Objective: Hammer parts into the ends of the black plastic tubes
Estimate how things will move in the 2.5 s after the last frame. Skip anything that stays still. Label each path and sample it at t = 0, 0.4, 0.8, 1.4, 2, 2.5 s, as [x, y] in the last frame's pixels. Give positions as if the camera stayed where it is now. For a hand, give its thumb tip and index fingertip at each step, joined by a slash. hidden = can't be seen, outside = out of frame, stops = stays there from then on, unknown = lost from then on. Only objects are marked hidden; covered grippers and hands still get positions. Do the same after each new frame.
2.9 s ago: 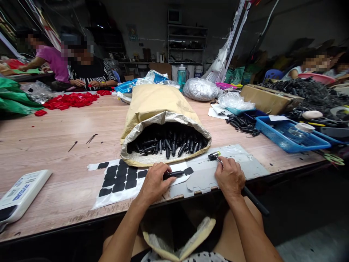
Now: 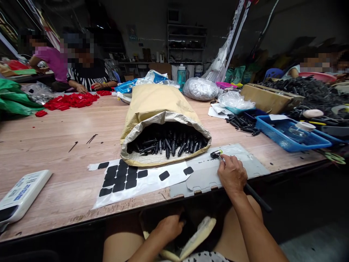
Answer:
small hammer with black handle: [220, 157] [220, 158] [221, 157] [215, 157] [179, 176] [192, 169]
black plastic tube: hidden [151, 151] [156, 154] [174, 173] [171, 173] [175, 174]
left hand: [185, 223]/[188, 213] [156, 153]/[155, 148] [159, 156]/[158, 154] [176, 177]/[176, 173] stops
right hand: [223, 161]/[223, 156] [223, 161]/[223, 156] [223, 161]/[222, 156] [217, 162]/[214, 155] [187, 179]/[179, 170] [196, 173]/[190, 164]

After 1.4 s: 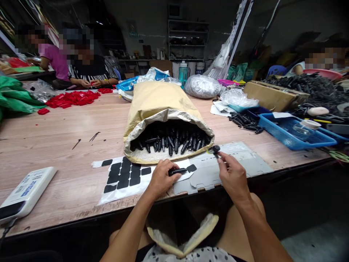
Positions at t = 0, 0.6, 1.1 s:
small hammer with black handle: [219, 155] [183, 173] [195, 167]
right hand: [221, 159]/[218, 153] [191, 176]/[183, 168] [200, 171]/[194, 162]

